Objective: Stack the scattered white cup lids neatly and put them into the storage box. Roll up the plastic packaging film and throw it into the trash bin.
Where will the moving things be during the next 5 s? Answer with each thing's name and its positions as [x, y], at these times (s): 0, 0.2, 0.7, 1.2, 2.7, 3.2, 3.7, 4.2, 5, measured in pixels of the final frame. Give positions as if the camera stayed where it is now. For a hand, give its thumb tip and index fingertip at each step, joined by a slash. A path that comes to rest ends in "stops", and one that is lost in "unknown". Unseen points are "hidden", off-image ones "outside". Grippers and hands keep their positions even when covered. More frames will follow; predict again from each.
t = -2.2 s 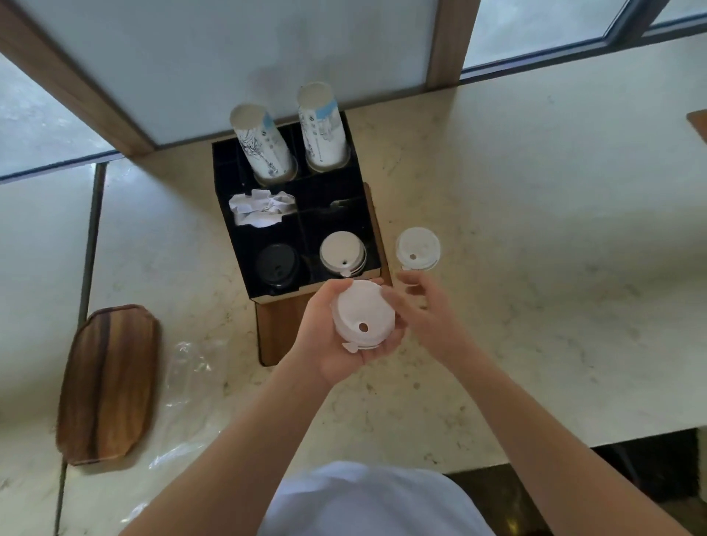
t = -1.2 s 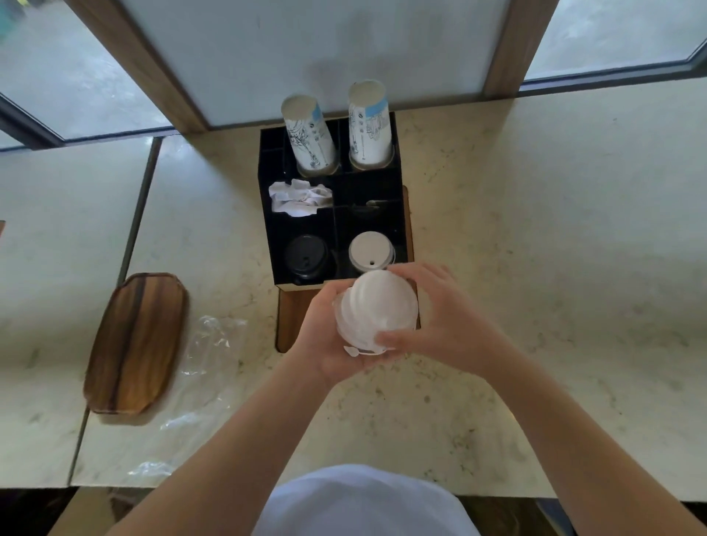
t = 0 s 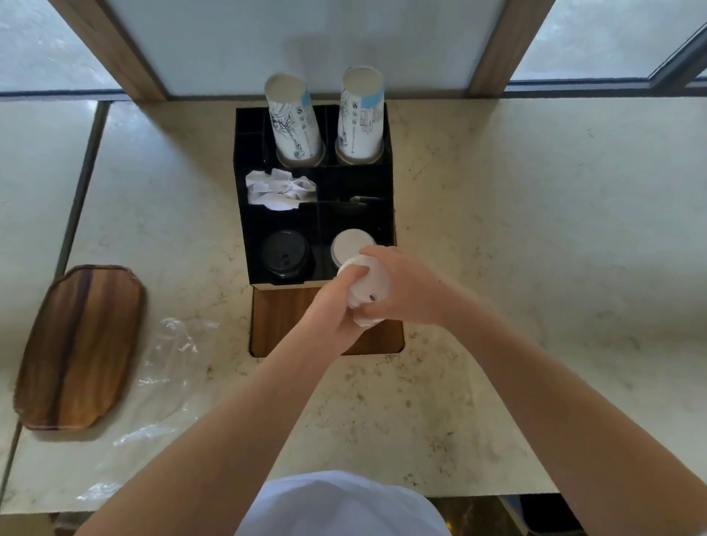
stack of white cup lids: [366, 285] [353, 254] [342, 246] [343, 246] [352, 251] stops
clear plastic packaging film: [160, 403] [160, 403] [160, 403] [160, 403] [149, 413] [109, 413] [240, 410] [275, 406] [241, 416]
left hand: [370, 271]/[369, 272] [350, 266]/[343, 259] [334, 267]/[338, 249] [345, 264]/[334, 250] [116, 504]/[107, 499] [5, 336]/[41, 293] [199, 323]/[206, 318] [200, 323]/[203, 321] [161, 354]/[194, 336]
right hand: [355, 314]/[357, 262] [356, 287]/[351, 236] [347, 275]/[340, 228] [349, 269]/[345, 224] [175, 335]/[184, 333] [155, 352]/[162, 352] [301, 347]/[301, 335] [350, 314]/[336, 316] [304, 350]/[289, 343]

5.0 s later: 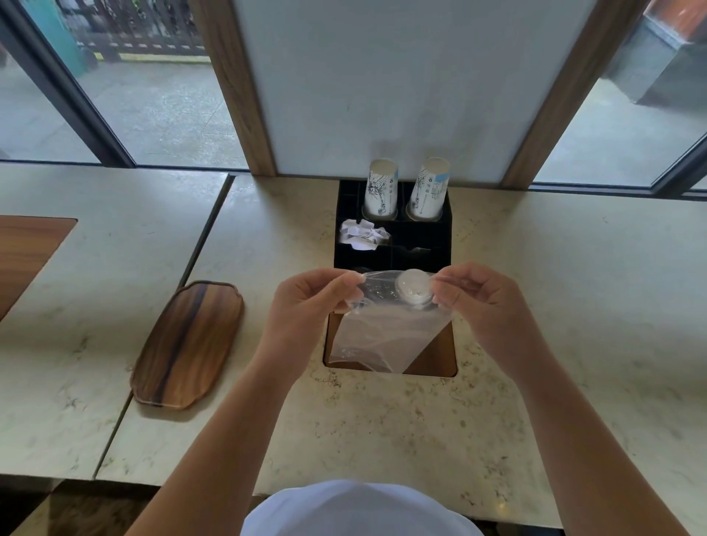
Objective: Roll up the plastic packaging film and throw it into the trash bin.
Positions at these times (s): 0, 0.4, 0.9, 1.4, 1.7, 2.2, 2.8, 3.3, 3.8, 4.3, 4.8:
clear plastic packaging film: [389, 329] [386, 332] [409, 346] [404, 351] [383, 341] [372, 368] [345, 410] [375, 423] [386, 430] [399, 435] [401, 438]
left hand: [357, 276]/[362, 278] [341, 271]/[353, 278] [387, 351]/[386, 345] [373, 344]/[367, 347] [355, 377]/[353, 374] [331, 411]/[333, 414] [309, 428]/[308, 436] [361, 343]/[357, 325] [354, 349]/[355, 354] [353, 367]/[354, 366] [351, 369]/[354, 368]
right hand: [437, 285]/[430, 278] [432, 297]/[425, 294] [450, 271]/[443, 275] [386, 261]/[390, 266] [392, 248]/[389, 250] [379, 289]/[382, 297] [409, 364]/[413, 373] [404, 357]/[400, 352] [402, 354]/[403, 356] [415, 357]/[405, 352] [422, 359]/[409, 351]

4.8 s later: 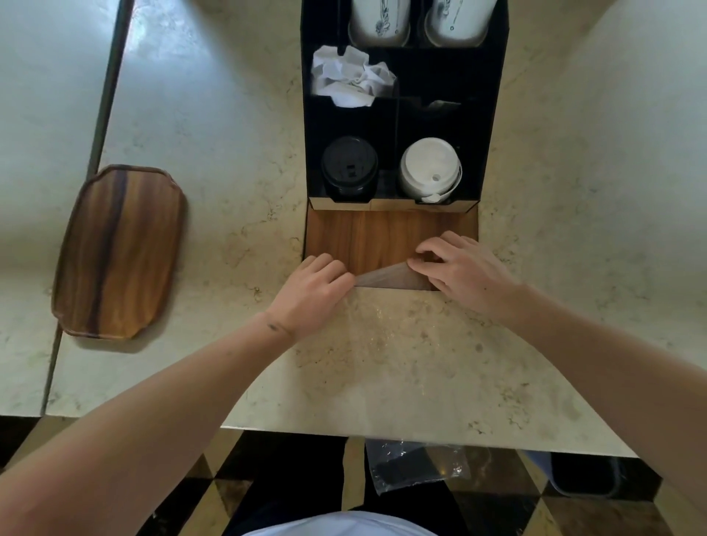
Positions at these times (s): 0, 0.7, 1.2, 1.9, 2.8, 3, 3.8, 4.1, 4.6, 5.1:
clear plastic packaging film: [402, 370] [397, 367] [379, 373] [378, 368] [377, 374] [375, 374] [369, 376] stops
left hand: [338, 286]/[343, 286] [358, 272]/[356, 262] [345, 277]/[348, 282] [353, 273]/[355, 262] [337, 293]/[350, 292] [334, 297]/[348, 295] [343, 288]/[343, 294] [322, 302]/[336, 301] [336, 289]/[343, 290] [340, 296]/[342, 299]
right hand: [434, 270]/[417, 260] [409, 270]/[411, 267] [423, 277]/[425, 283] [410, 280]/[405, 269] [425, 296]/[414, 297] [415, 303]/[411, 294] [403, 295]/[404, 299] [413, 301]/[411, 304] [407, 300]/[405, 299] [402, 307]/[402, 306]

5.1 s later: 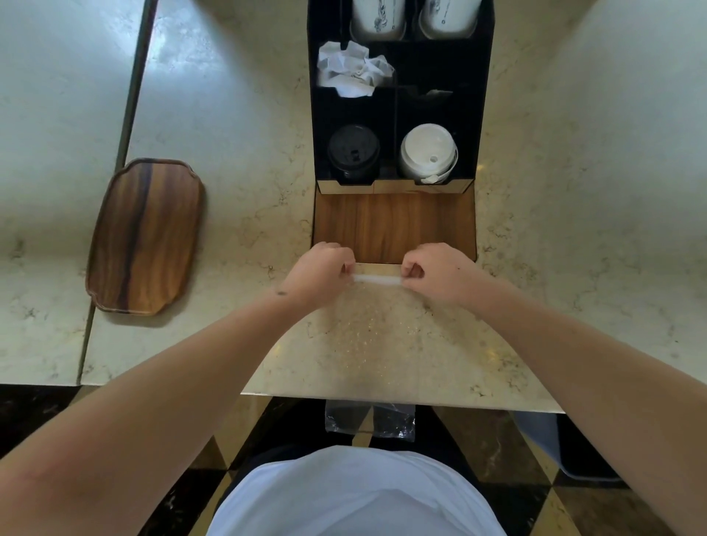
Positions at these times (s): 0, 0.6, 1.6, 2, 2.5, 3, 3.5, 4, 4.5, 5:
left hand: [347, 272]/[348, 275] [335, 291]/[337, 292] [341, 307]/[341, 311] [346, 290]/[347, 282] [331, 302]/[333, 305] [346, 306]/[344, 306] [342, 298]/[342, 303] [341, 302]/[337, 309] [353, 302]/[350, 296] [329, 317]/[338, 319]
right hand: [405, 280]/[404, 279] [409, 297]/[411, 300] [409, 300]/[413, 305] [403, 297]/[404, 293] [408, 301]/[414, 312] [405, 313]/[406, 313] [408, 302]/[411, 306] [416, 310]/[419, 315] [408, 311]/[410, 306] [411, 323]/[412, 327]

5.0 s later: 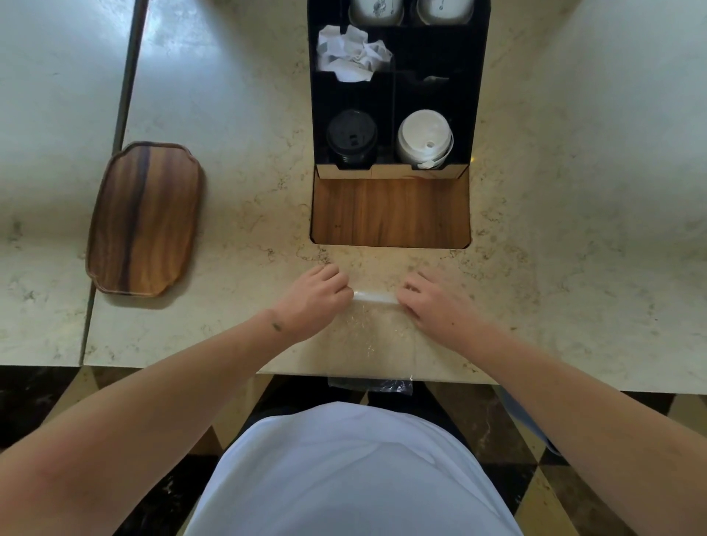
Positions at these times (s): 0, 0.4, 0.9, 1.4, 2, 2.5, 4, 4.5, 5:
clear plastic packaging film: [372, 337] [373, 337] [369, 342] [371, 340] [368, 342] [371, 344] [367, 348] stops
left hand: [329, 298]/[337, 300] [343, 295]/[337, 298] [328, 306]/[325, 311] [334, 306]/[330, 310] [324, 315]/[322, 321] [342, 309]/[339, 304] [334, 324]/[335, 323] [342, 339]/[335, 343] [344, 335]/[342, 328]
right hand: [408, 304]/[409, 307] [407, 302]/[409, 307] [412, 310]/[415, 316] [404, 311]/[408, 314] [409, 321]/[412, 324] [396, 319]/[400, 316] [386, 324]/[387, 319] [402, 331]/[404, 338] [392, 336]/[396, 332]

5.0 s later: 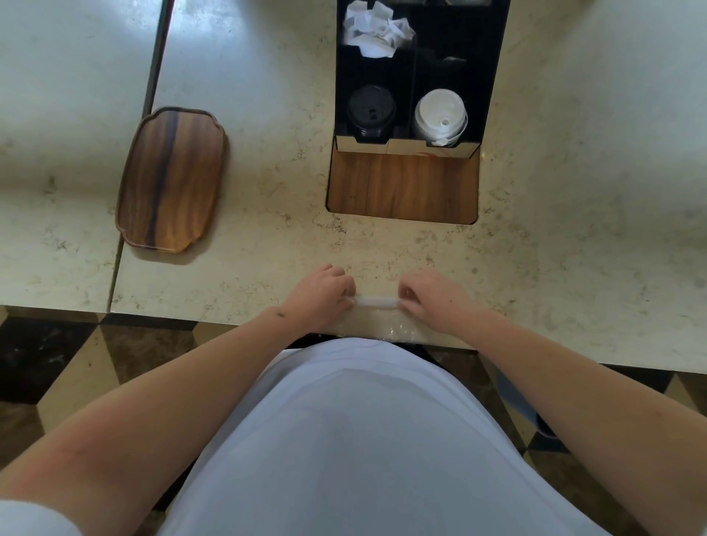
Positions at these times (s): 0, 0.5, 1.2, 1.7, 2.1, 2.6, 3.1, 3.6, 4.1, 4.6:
clear plastic packaging film: [376, 315] [376, 317] [375, 316] [376, 322] [373, 318] [375, 321] [372, 324] [373, 322] [375, 296] [371, 269]
left hand: [353, 298]/[351, 291] [341, 300]/[340, 303] [352, 300]/[355, 291] [341, 305]/[339, 309] [346, 312]/[343, 310] [348, 305]/[350, 305] [331, 321]/[342, 316] [355, 311]/[357, 308] [370, 292]/[369, 301] [364, 264]/[365, 275]
right hand: [399, 301]/[402, 297] [405, 306]/[411, 307] [397, 313]/[401, 311] [409, 312]/[413, 317] [403, 322]/[407, 322] [403, 318]/[404, 320] [415, 331]/[410, 331] [384, 325]/[390, 321] [372, 299]/[378, 307] [364, 272]/[370, 279]

